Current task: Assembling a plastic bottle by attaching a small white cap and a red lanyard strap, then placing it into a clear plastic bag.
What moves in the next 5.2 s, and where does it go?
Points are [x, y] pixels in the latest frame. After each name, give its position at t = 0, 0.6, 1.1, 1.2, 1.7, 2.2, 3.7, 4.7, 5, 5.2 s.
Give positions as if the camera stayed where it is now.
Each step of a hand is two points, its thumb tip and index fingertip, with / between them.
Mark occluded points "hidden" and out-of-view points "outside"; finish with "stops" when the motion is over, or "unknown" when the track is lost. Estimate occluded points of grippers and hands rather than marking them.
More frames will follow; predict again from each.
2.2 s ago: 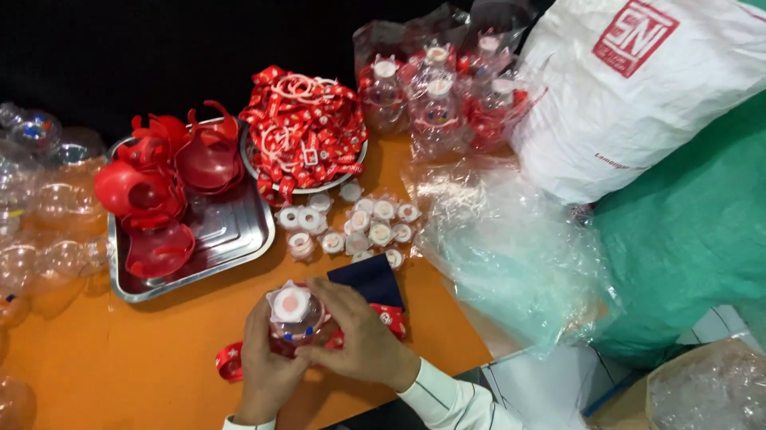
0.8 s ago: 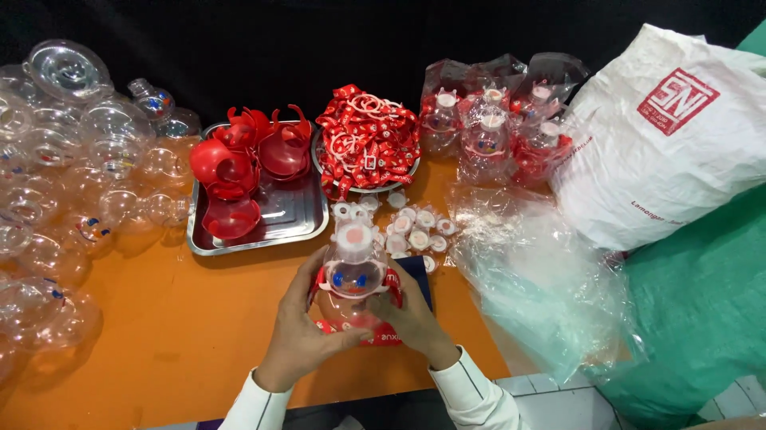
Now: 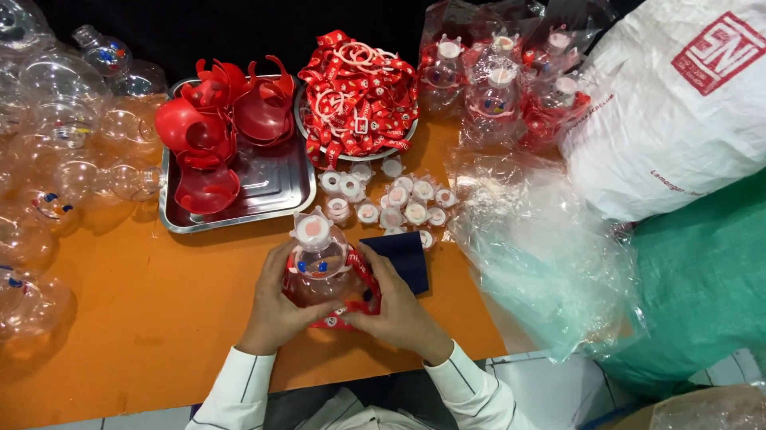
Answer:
clear bottle with white cap and red lanyard: [320, 270] [316, 289] [321, 275] [316, 270] [312, 252] [318, 246] stops
clear plastic bag: hidden hidden hidden hidden hidden hidden [515, 178] [442, 313] [384, 387] [362, 364]
left hand: [344, 308]/[305, 243] [305, 348]/[253, 223] [321, 332]/[312, 247] [316, 318]/[311, 253] [306, 286]/[308, 257] [309, 293]/[311, 246] [223, 337]/[214, 300] [418, 344]/[411, 342] [347, 331]/[355, 336] [312, 291]/[325, 295]
right hand: [340, 322]/[357, 246] [333, 341]/[354, 253] [362, 275]/[343, 244] [367, 251]/[352, 263] [340, 283]/[372, 207] [321, 277]/[343, 197] [547, 159]/[558, 142] [470, 275]/[473, 229] [395, 342]/[386, 335] [391, 262]/[368, 284]

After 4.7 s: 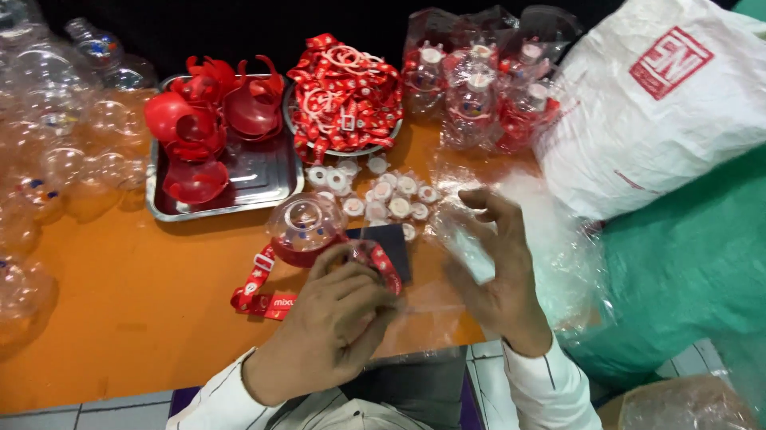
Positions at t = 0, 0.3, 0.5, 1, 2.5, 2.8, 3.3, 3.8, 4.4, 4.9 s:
clear plastic bag: [421, 287] [367, 356] [347, 344] [365, 334] [298, 146] [293, 142] [214, 148] [236, 146] [300, 160] [297, 176]
left hand: [399, 315]/[393, 314] [334, 302]/[341, 310] [300, 273]/[312, 279] [289, 294]/[301, 271] [257, 218]/[261, 206] [256, 216]/[260, 212] [263, 233]/[260, 199] [289, 245]/[267, 204] [312, 262]/[267, 206] [318, 266]/[263, 210]
right hand: [447, 253]/[449, 211] [378, 314]/[370, 312] [375, 249]/[353, 269] [367, 242]/[363, 229] [332, 196]/[330, 191] [333, 198]/[331, 192] [298, 245]/[305, 194] [376, 217]/[334, 183] [334, 207]/[324, 199] [341, 194]/[329, 209]

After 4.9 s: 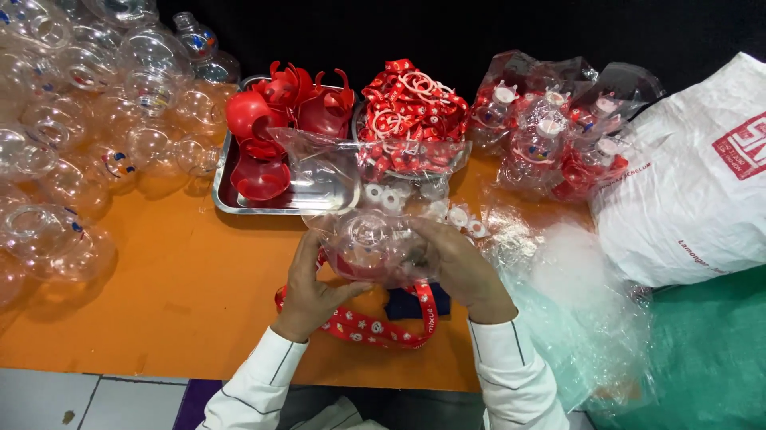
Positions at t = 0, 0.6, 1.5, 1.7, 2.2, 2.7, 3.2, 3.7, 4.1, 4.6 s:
clear plastic bag: [371, 191] [372, 209] [341, 188] [343, 191] [358, 222] [343, 193] [369, 200] [363, 212] [373, 219] [369, 182]
left hand: [374, 282]/[333, 218] [381, 287]/[339, 221] [380, 293]/[324, 199] [376, 291]/[335, 210] [381, 290]/[357, 230] [373, 296]/[348, 232] [372, 297]/[340, 229] [374, 293]/[341, 220] [374, 298]/[347, 231] [377, 295]/[351, 219]
right hand: [412, 217]/[394, 228] [388, 223]/[382, 194] [361, 209]/[362, 201] [361, 217]/[361, 197] [369, 201]/[365, 187] [356, 214]/[363, 200] [374, 202]/[379, 197] [387, 223]/[382, 203] [387, 221]/[377, 206] [393, 227]/[379, 214]

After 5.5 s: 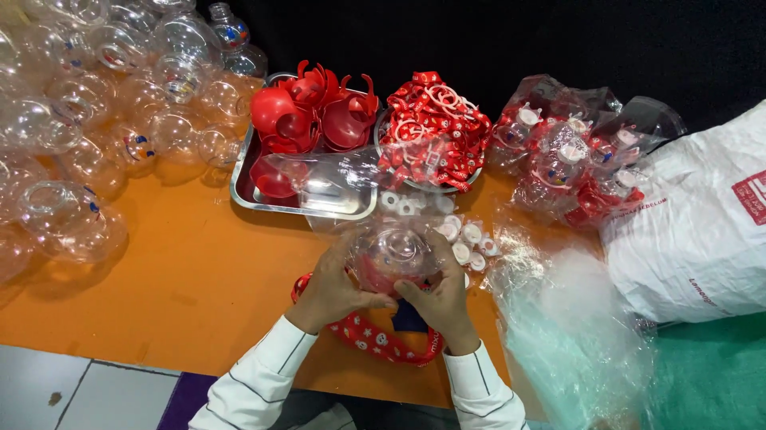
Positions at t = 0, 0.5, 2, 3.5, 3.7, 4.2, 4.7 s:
clear bottle with white cap and red lanyard: [391, 257] [390, 256] [384, 254] [363, 244] [342, 240] [347, 244] [344, 247]
clear plastic bag: [365, 197] [397, 196] [406, 226] [364, 214] [343, 212] [350, 218] [338, 212]
left hand: [400, 307]/[375, 233] [398, 304]/[375, 227] [397, 307]/[371, 224] [324, 237]/[359, 234] [298, 225]/[342, 207] [292, 233]/[334, 215] [292, 232]/[329, 212]
right hand: [395, 286]/[419, 226] [401, 287]/[416, 230] [391, 287]/[410, 235] [376, 304]/[419, 226] [364, 323]/[401, 234] [359, 301]/[386, 241] [355, 294]/[397, 236]

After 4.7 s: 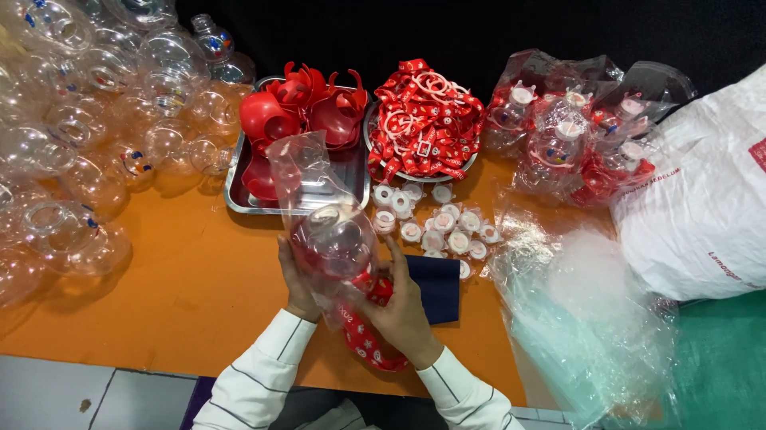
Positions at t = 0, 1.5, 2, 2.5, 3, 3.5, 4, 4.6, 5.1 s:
clear bottle with white cap and red lanyard: [335, 248] [371, 251] stops
clear plastic bag: [320, 215] [387, 160] [530, 185] outside outside outside outside hidden hidden
clear plastic bag: hidden hidden hidden hidden hidden [566, 311] [479, 306] [469, 297] [414, 251]
left hand: [282, 237]/[320, 214] [336, 141]/[336, 134] [414, 157]/[419, 147] [369, 184]/[368, 181] [414, 244]/[412, 234] [429, 265]/[430, 254] [472, 283]/[473, 248] [451, 235]/[459, 230] [336, 172]/[342, 172]
right hand: [345, 296]/[385, 235] [456, 293]/[478, 228] [545, 234]/[533, 228] outside [535, 338]/[582, 310] [609, 325]/[594, 309] [526, 323]/[495, 311] [508, 323]/[487, 320] [529, 271]/[519, 261]

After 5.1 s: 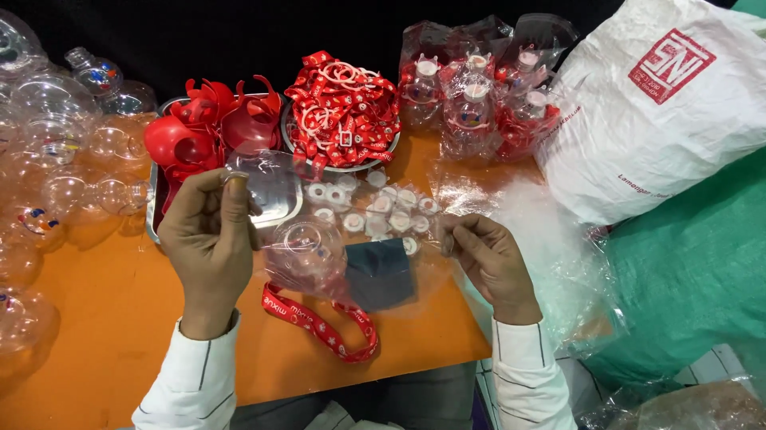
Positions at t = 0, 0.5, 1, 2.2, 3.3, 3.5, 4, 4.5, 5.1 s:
clear plastic bag: [341, 239] [312, 240] [298, 276] [337, 331] [294, 338] [303, 320] [309, 279] [293, 198] [284, 191]
left hand: [235, 181]/[243, 180] [200, 199]/[216, 198] [201, 271]/[205, 265] [259, 225]/[275, 235] [250, 252]/[268, 257] [256, 275]/[268, 250] [276, 225]/[284, 225] [290, 220]/[295, 222] [287, 230]/[296, 219]
right hand: [458, 232]/[447, 225] [415, 226]/[445, 206] [404, 245]/[394, 249] [324, 238]/[313, 237] [326, 269]/[320, 273] [320, 259]/[319, 262] [328, 232]/[335, 235] [338, 213]/[335, 224] [338, 216]/[323, 224]

